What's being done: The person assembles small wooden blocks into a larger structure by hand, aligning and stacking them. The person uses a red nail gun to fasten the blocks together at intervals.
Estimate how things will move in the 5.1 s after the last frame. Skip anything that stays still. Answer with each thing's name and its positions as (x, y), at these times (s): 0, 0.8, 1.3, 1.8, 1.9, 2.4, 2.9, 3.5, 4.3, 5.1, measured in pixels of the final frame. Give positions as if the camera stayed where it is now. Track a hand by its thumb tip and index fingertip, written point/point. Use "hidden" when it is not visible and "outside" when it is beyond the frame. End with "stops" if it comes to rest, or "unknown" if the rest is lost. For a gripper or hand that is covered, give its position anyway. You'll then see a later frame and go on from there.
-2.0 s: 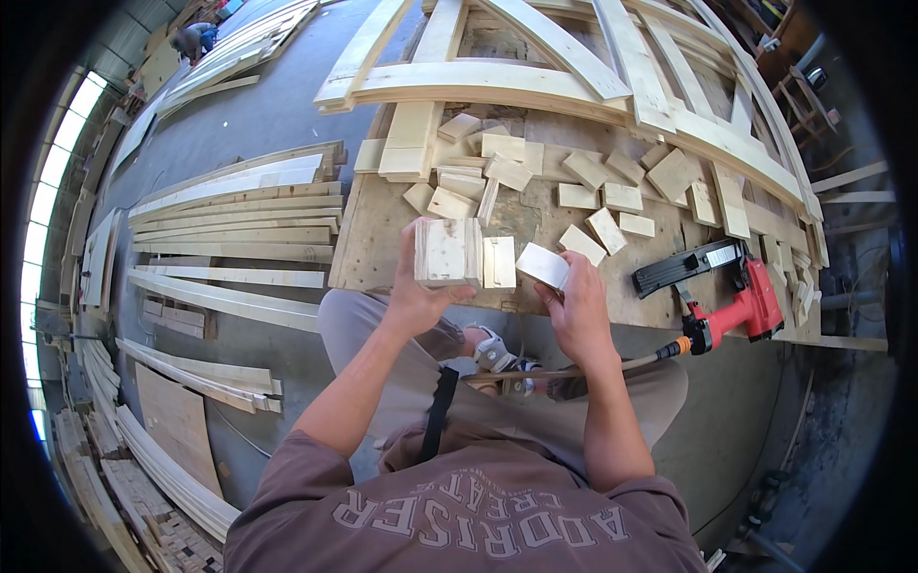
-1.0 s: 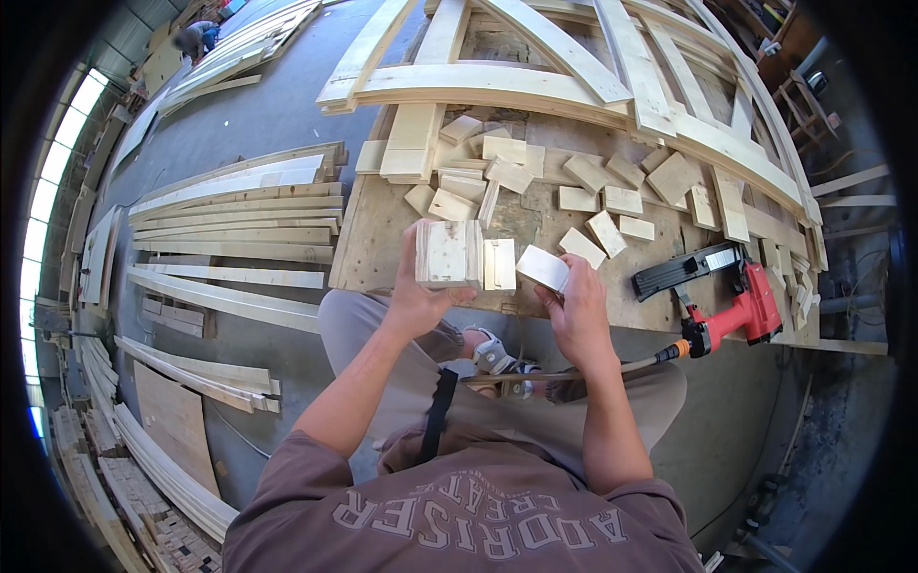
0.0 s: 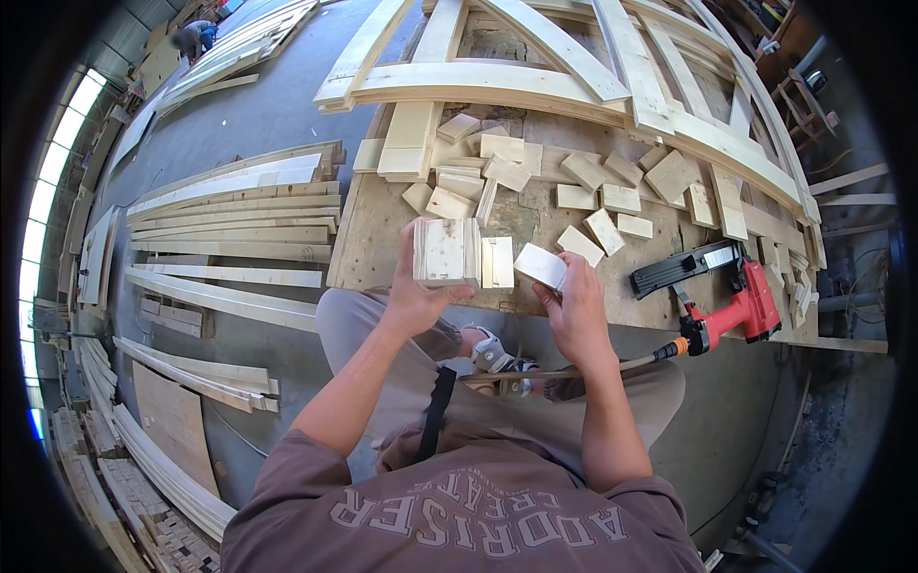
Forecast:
stacked wooden block assembly: (453, 254) (454, 253) (454, 254) (455, 254) (455, 254) (455, 254) (471, 254) (486, 250) (488, 245) (488, 243)
small pale wooden block: (541, 266) hidden hidden (541, 264) (540, 265) (542, 265) (556, 272) (546, 280) (566, 272) (545, 267)
left hand: (475, 293)/(429, 219) (476, 293)/(430, 219) (476, 292)/(430, 219) (485, 295)/(401, 244) (496, 297)/(400, 259) (515, 285)/(401, 268) (482, 317)/(420, 229) (482, 317)/(435, 216) (497, 309)/(434, 218) (520, 307)/(431, 228)

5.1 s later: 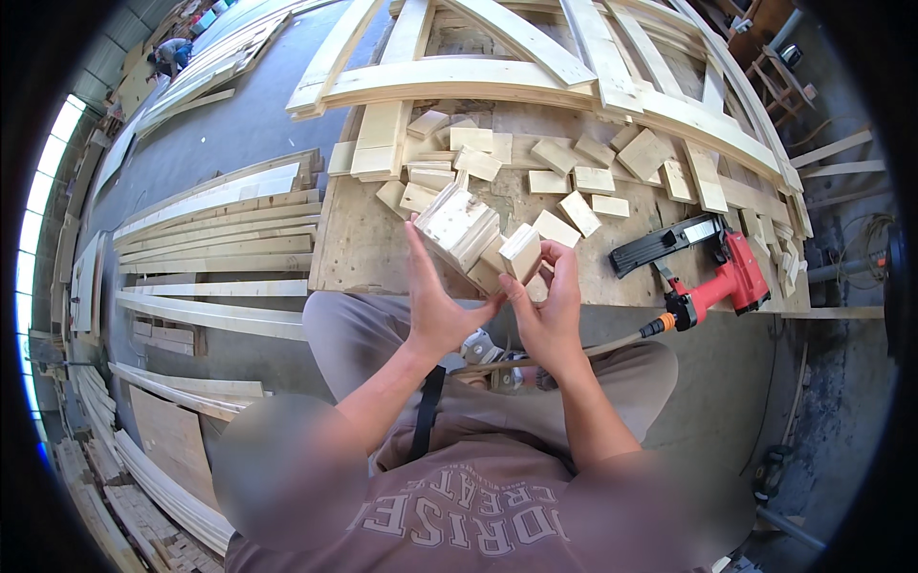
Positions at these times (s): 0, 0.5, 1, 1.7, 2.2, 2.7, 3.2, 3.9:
stacked wooden block assembly: (462, 232) (465, 234) (464, 234) (464, 232) (492, 228) (488, 217) stops
small pale wooden block: (521, 252) (523, 271) (515, 281) (510, 283) (546, 265) (537, 260) (545, 250) (535, 252)
left hand: (501, 295)/(405, 223) (508, 302)/(406, 225) (512, 307)/(411, 229) (510, 304)/(413, 225) (531, 290)/(433, 220) (523, 279)/(431, 211) stops
right hand: (503, 278)/(532, 248) (503, 297)/(530, 266) (496, 307)/(523, 271) (493, 312)/(522, 272) (517, 292)/(541, 258) (494, 291)/(541, 238) (505, 280)/(551, 254) (500, 280)/(542, 257)

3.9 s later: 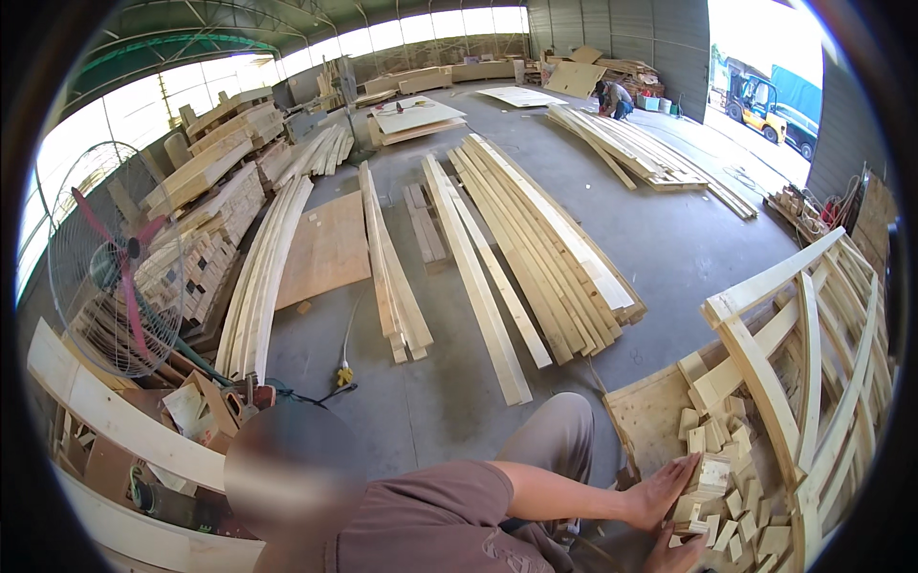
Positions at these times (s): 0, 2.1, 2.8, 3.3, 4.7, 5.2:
stacked wooden block assembly: (707, 484) (706, 484) (700, 485) (700, 483) (692, 482) (683, 481)
small pale wooden block: (691, 527) (690, 527) (686, 529) (684, 527) (677, 525) (668, 525)
left hand: (667, 529)/(694, 450) (667, 529)/(692, 452) (665, 524)/(689, 451) (662, 524)/(688, 452) (656, 525)/(682, 450) (648, 525)/(677, 450)

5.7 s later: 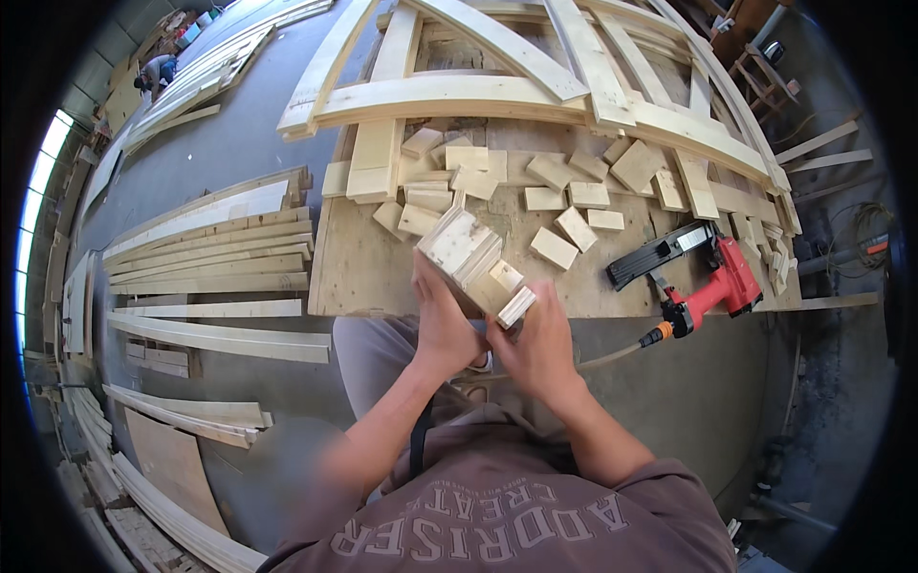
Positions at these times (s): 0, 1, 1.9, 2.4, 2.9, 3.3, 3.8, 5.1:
stacked wooden block assembly: (466, 254) (466, 252) (467, 251) (463, 247) (459, 242) stops
small pale wooden block: (515, 307) (518, 304) (531, 292) (493, 288) (489, 279) (489, 279) (483, 281) (474, 282)
left hand: (493, 318)/(416, 253) (491, 315)/(411, 249) (494, 313)/(410, 245) (492, 316)/(412, 243) (485, 312)/(411, 230) (482, 308)/(408, 226) (472, 302)/(403, 219) (457, 305)/(417, 203)
right hand: (492, 324)/(519, 289) (494, 317)/(518, 287) (541, 306)/(547, 269) (517, 295)/(504, 254) (521, 289)/(511, 252) (527, 289)/(509, 248) (519, 288)/(503, 252) (504, 299)/(492, 256)

